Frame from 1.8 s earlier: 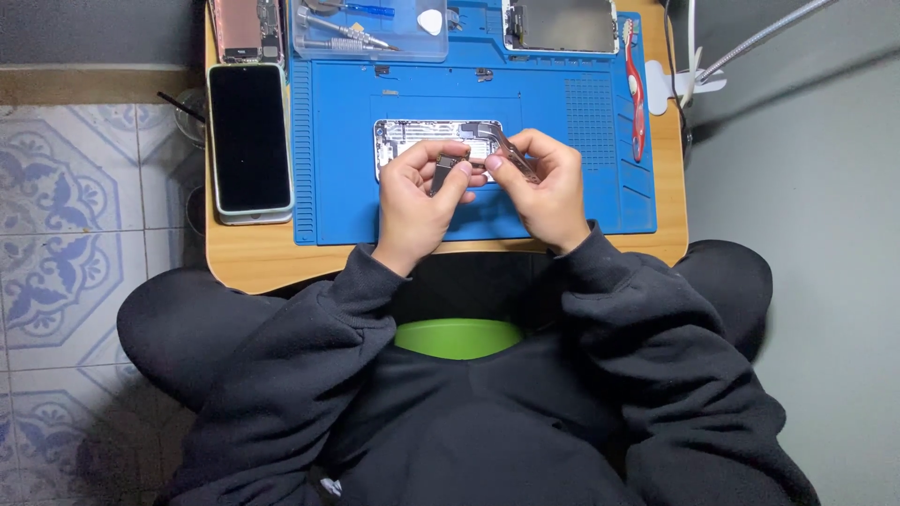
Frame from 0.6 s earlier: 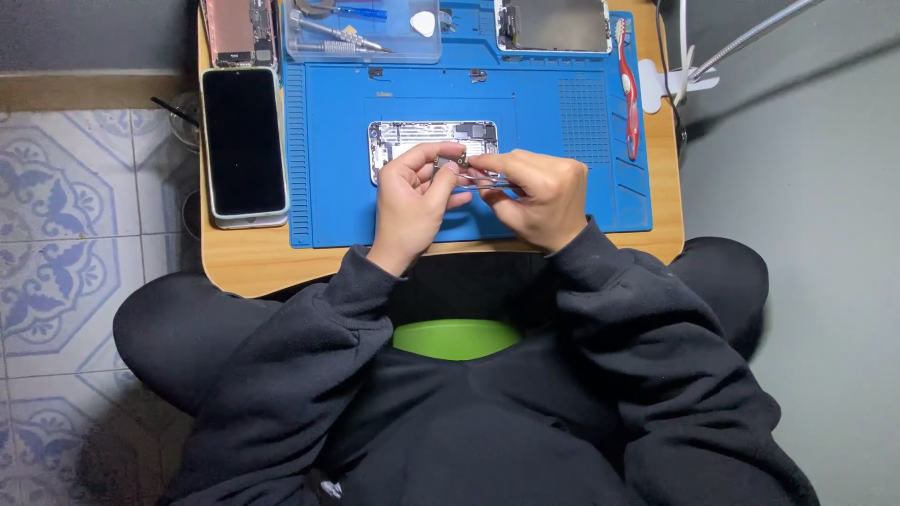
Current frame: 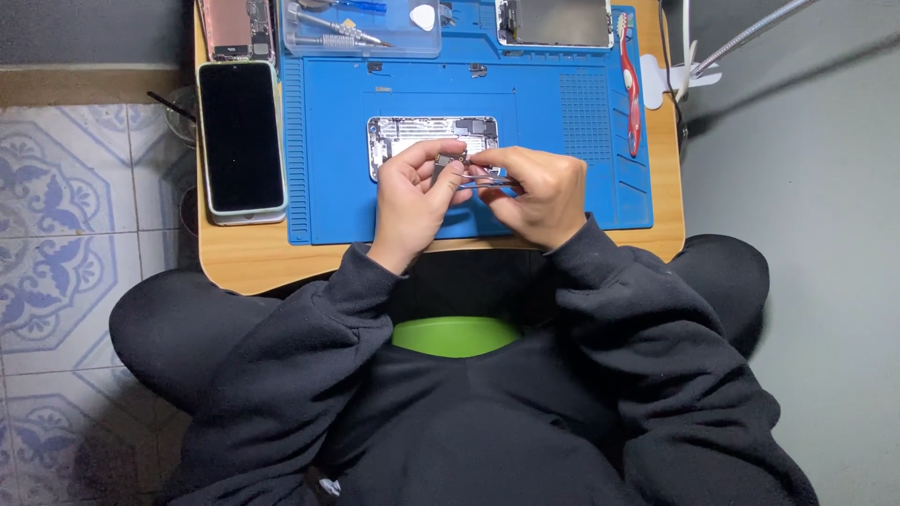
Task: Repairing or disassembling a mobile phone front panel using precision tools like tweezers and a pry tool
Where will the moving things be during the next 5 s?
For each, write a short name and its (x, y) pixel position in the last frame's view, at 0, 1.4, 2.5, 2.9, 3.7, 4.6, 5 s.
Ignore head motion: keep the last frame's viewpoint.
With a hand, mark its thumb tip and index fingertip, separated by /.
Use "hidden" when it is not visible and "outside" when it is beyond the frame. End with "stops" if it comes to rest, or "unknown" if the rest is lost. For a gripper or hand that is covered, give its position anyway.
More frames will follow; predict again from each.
curved metal tweezers: (496, 181) (521, 147) (490, 171) (495, 179) (493, 179) (492, 178) (518, 149)
right hand: (469, 175)/(475, 162) (480, 158)/(484, 156) (479, 162)/(479, 152) (478, 173)/(472, 167) (472, 171)/(473, 165) (469, 168)/(471, 164) (485, 163)/(488, 160)

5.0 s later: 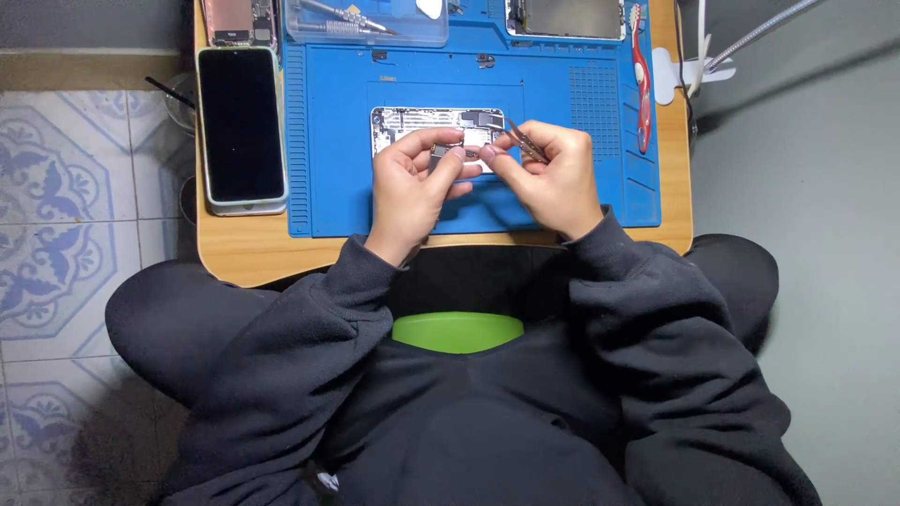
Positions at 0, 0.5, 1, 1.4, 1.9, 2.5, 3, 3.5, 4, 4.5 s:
curved metal tweezers: (525, 143) (528, 142) (526, 145) (523, 144) (502, 172) (502, 170) (503, 173) (538, 146) stops
right hand: (490, 157)/(493, 154) (489, 149)/(495, 150) (489, 150)/(495, 154) (488, 151)/(495, 153) (484, 162)/(476, 159) (480, 162)/(475, 160) (481, 162)/(476, 157) (497, 146)/(498, 151) stops

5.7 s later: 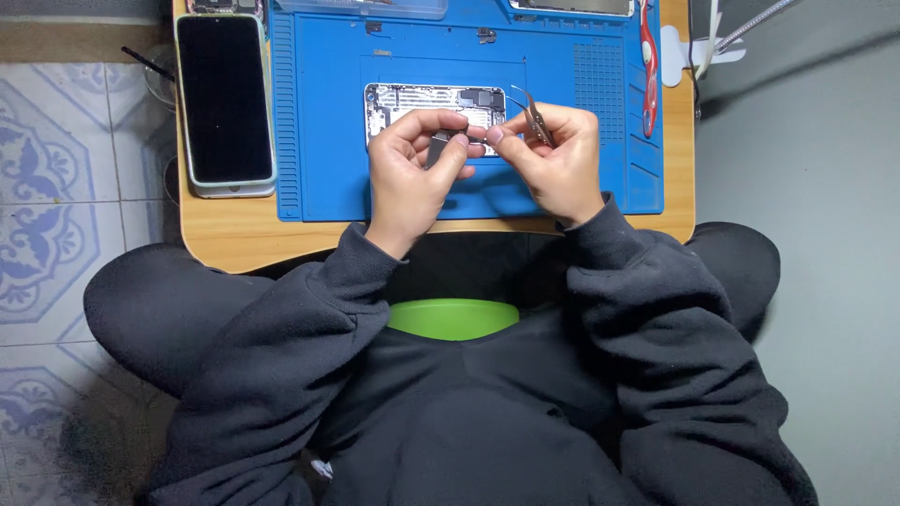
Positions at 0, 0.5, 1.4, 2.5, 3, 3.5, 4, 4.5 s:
curved metal tweezers: (537, 121) (535, 121) (537, 113) (617, 61) (613, 79) stops
narrow dark phone logic board: (437, 146) (438, 145) (436, 146) (434, 160) (462, 169) (473, 176) (469, 200) (530, 128)
left hand: (463, 139)/(465, 124) (464, 139)/(465, 127) (463, 137)/(459, 131) (446, 117)/(431, 106) (461, 156)/(462, 125) (471, 174)/(485, 138) (455, 152)/(481, 134) (403, 176)/(361, 120)
right hand: (486, 131)/(490, 138) (487, 132)/(490, 140) (501, 120)/(500, 119) (608, 48)/(618, 40) (475, 170)/(455, 151) (475, 169)/(457, 169) (487, 154)/(479, 166) (532, 72)/(528, 85)

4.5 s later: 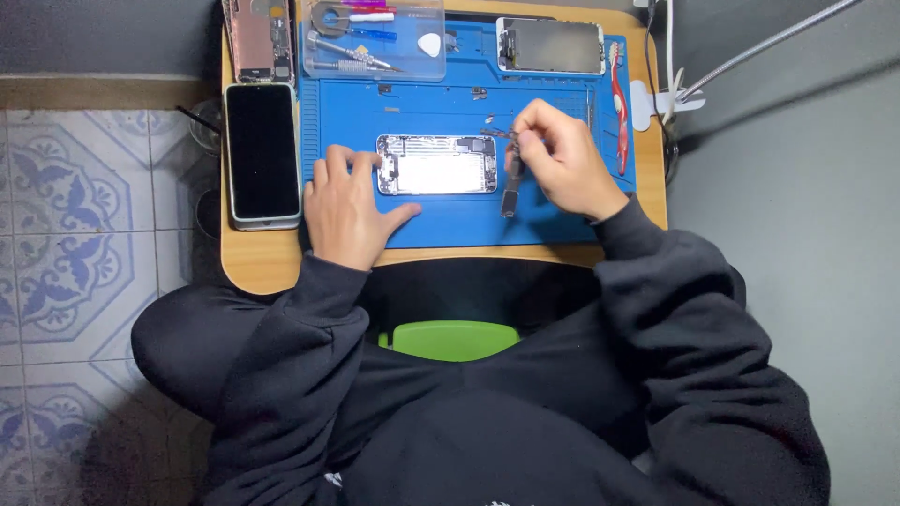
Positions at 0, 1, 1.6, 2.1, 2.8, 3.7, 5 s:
narrow dark phone logic board: (512, 174) (498, 229) (511, 246) (490, 174) (476, 161) (470, 172) (471, 173)
open silver phone housing: (437, 164) (427, 184) (455, 182) stops
left hand: (409, 213)/(374, 168) (394, 182)/(373, 151) (439, 192)/(436, 170) (449, 152)/(444, 131) (434, 156)/(441, 133) (437, 149)/(439, 143) (441, 148)/(432, 140)
right hand: (512, 131)/(509, 141) (500, 198)/(502, 209) (516, 219)/(513, 226) (495, 140)/(495, 141) (481, 132)/(481, 125) (467, 155)/(473, 136) (462, 173)/(471, 144)

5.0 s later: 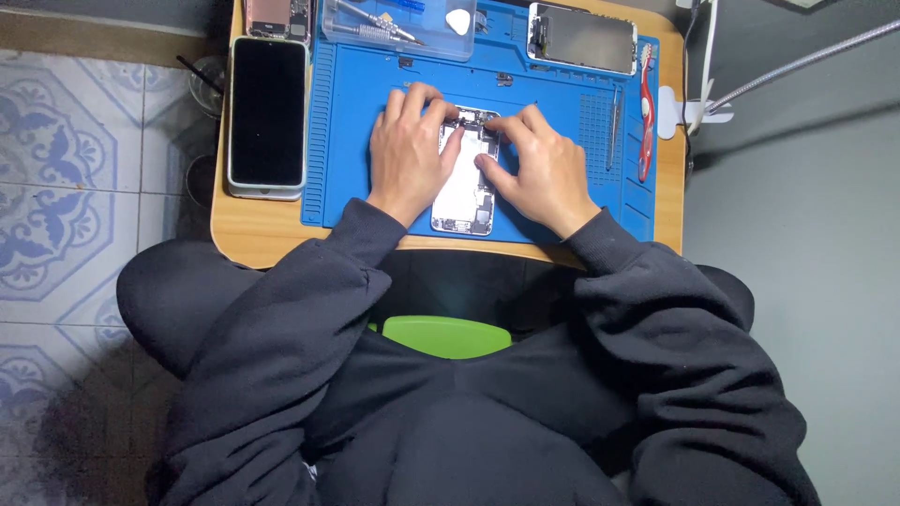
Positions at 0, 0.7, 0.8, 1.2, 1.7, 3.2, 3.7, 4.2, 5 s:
left hand: (459, 127)/(451, 117) (459, 127)/(452, 113) (458, 127)/(457, 110) (456, 141)/(455, 116) (460, 151)/(456, 124) stops
right hand: (479, 156)/(491, 127) (474, 162)/(492, 132) (474, 161)/(489, 133) (476, 165)/(488, 139) (476, 168)/(486, 141) (484, 161)/(490, 136) (481, 161)/(491, 136) (480, 163)/(490, 136) (597, 116)/(611, 111)

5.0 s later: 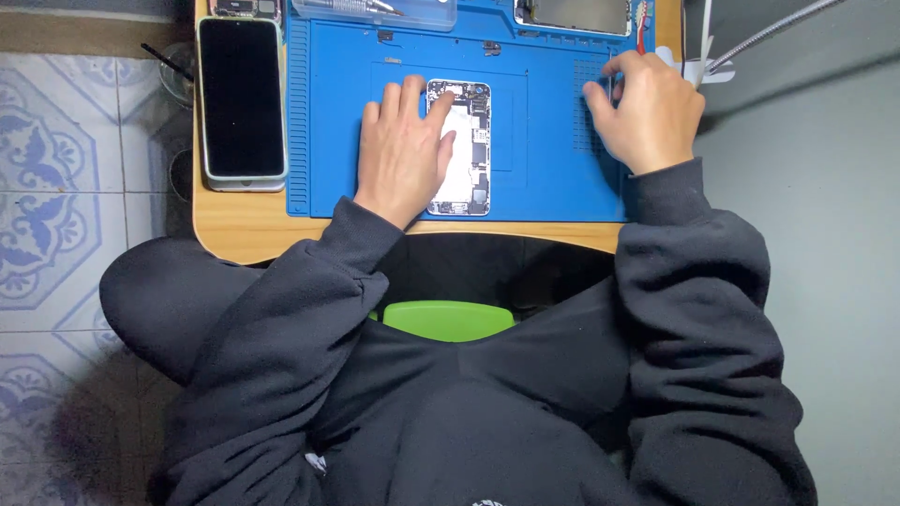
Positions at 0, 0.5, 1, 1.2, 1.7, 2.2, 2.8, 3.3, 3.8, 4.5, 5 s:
curved metal tweezers: (610, 91) (623, 64) (636, 33) (610, 66) (636, 56) (626, 64) (517, 141) (509, 142) (502, 148) stops
narrow dark phone logic board: (480, 138) (480, 138) (480, 138) (479, 140) (457, 132) (463, 137) (440, 136) stops
open silver phone housing: (458, 148) (458, 147) (458, 144) (458, 146) (448, 151) (445, 157) stops
left hand: (449, 132)/(445, 96) (461, 157)/(466, 139) (409, 185)/(428, 186) (428, 197)/(422, 192) (483, 203)/(459, 189) (470, 197)/(461, 149) (471, 195)/(466, 161) (469, 191)/(467, 156) (468, 194)/(462, 166) stops
right hand: (592, 82)/(607, 75) (597, 80)/(611, 74) (628, 68)/(617, 75) (643, 65)/(613, 48) (608, 63)/(600, 68) (592, 72)/(587, 79) (490, 143)/(489, 139) (488, 143)/(487, 144) (482, 147)/(480, 149) stops

